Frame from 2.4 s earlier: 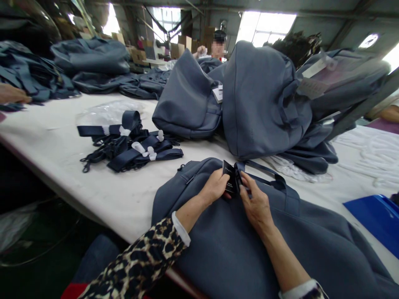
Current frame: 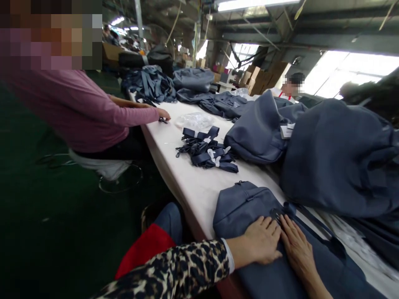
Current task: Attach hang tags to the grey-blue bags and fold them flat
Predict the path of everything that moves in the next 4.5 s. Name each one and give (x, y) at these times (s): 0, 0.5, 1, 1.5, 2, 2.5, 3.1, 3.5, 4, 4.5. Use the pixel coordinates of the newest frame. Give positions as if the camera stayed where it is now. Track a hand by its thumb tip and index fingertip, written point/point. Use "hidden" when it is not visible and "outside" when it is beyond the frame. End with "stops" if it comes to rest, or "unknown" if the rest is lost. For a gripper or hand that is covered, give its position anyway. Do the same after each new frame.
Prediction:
grey-blue bag: (287, 253) (287, 253) (274, 256) (275, 258) (274, 258) (276, 256) (275, 253) (285, 272) outside outside

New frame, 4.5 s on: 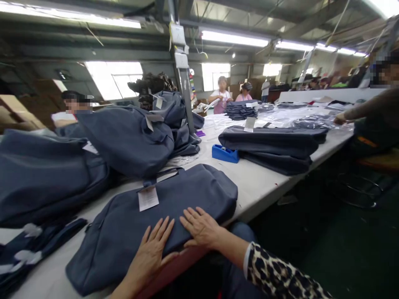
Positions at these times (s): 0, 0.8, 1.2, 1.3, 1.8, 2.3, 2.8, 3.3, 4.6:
grey-blue bag: (159, 220) (171, 216) (151, 231) (151, 231) (151, 231) (151, 231) (161, 235) (158, 224) (148, 212)
black and white hang tags: (148, 198) (148, 198) (148, 198) (148, 198) (152, 198) (153, 213) (154, 216) (160, 215) (161, 220)
left hand: (175, 249)/(177, 224) (170, 240)/(178, 226) (172, 236)/(177, 225) (173, 237)/(177, 226) (174, 239)/(177, 227) (183, 271)/(182, 262) (156, 193)/(147, 192) (154, 190)/(148, 194) (166, 199)/(160, 196)
right hand: (185, 248)/(182, 218) (210, 225)/(205, 206) (169, 204)/(166, 187) (155, 198)/(149, 180) (151, 211)/(146, 206) (153, 235)/(146, 225) (157, 231)/(149, 223) (186, 175)/(192, 180) (178, 200)/(179, 196)

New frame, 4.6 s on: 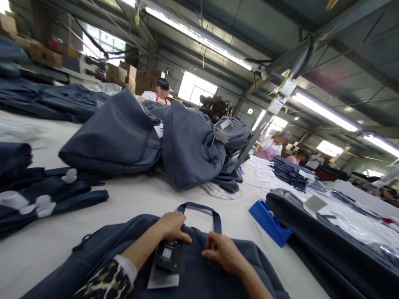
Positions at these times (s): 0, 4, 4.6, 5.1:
grey-blue bag: (181, 270) outside outside outside
black and white hang tags: (167, 262) outside (175, 290) (178, 283)
left hand: (192, 240)/(184, 226) (215, 284)/(208, 262) (214, 276)/(205, 258) (219, 234)/(215, 236)
right hand: (204, 257)/(208, 252) (239, 228)/(238, 225) (237, 255)/(239, 250) outside/(222, 281)

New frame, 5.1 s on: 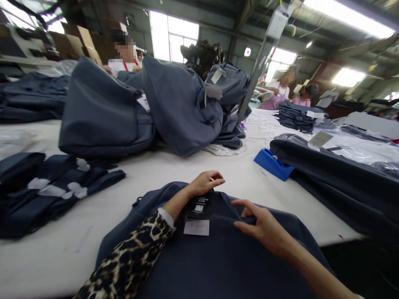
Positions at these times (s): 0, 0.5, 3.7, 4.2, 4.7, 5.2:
grey-blue bag: (212, 253) (215, 246) hidden outside stops
black and white hang tags: (198, 214) (202, 221) hidden hidden hidden hidden
grey-blue bag: (182, 106) (182, 106) (182, 106) (191, 112) (199, 126) (247, 210)
left hand: (225, 179)/(223, 182) (205, 221)/(211, 212) (245, 196)/(242, 194) (180, 133)/(175, 133) (199, 144)/(195, 147) (282, 262)/(284, 224)
right hand: (238, 223)/(232, 208) (241, 210)/(233, 196) unknown

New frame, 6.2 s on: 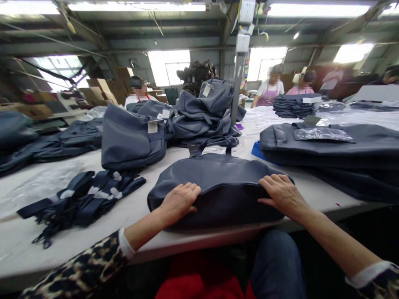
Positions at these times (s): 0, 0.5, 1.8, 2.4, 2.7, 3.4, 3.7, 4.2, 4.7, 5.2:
grey-blue bag: (218, 188) (219, 184) (218, 188) (191, 192) (190, 194) (213, 192) (222, 194) (224, 192) (242, 180) (247, 173)
left hand: (195, 209)/(196, 198) (190, 199)/(193, 197) (166, 206)/(156, 194) (163, 206)/(164, 202) (148, 208)/(158, 204) (159, 212)/(152, 208) (220, 214)/(223, 186) (229, 213)/(237, 197) (226, 217)/(237, 208) (259, 219)/(261, 194)
right hand: (257, 197)/(259, 189) (243, 193)/(242, 199) (177, 197)/(177, 197) (187, 221)/(182, 227) (188, 226)/(184, 230) (263, 193)/(257, 193) (259, 195)/(254, 194) (286, 194)/(281, 178) (294, 186)/(284, 189) (280, 174)/(275, 193)

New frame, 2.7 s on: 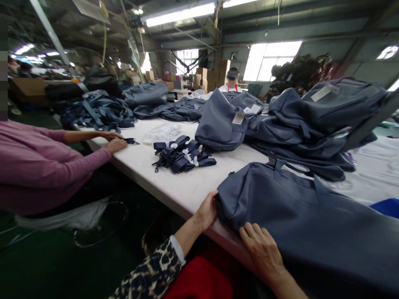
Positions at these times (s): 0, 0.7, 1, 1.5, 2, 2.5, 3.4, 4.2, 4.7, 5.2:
grey-blue bag: (302, 223) (299, 226) (307, 234) (294, 230) (311, 229) (322, 228) (304, 223) (331, 226) (317, 217) (316, 225)
left hand: (223, 192)/(228, 193) (225, 201)/(219, 192) (319, 270)/(333, 236) (308, 267)/(335, 260) (305, 270)/(328, 273) outside outside (366, 290)/outside (343, 289)/outside (356, 296)/outside
right hand: (248, 235)/(242, 235) outside/(390, 289) (393, 296)/(374, 282) outside outside outside outside/(389, 262) outside outside outside

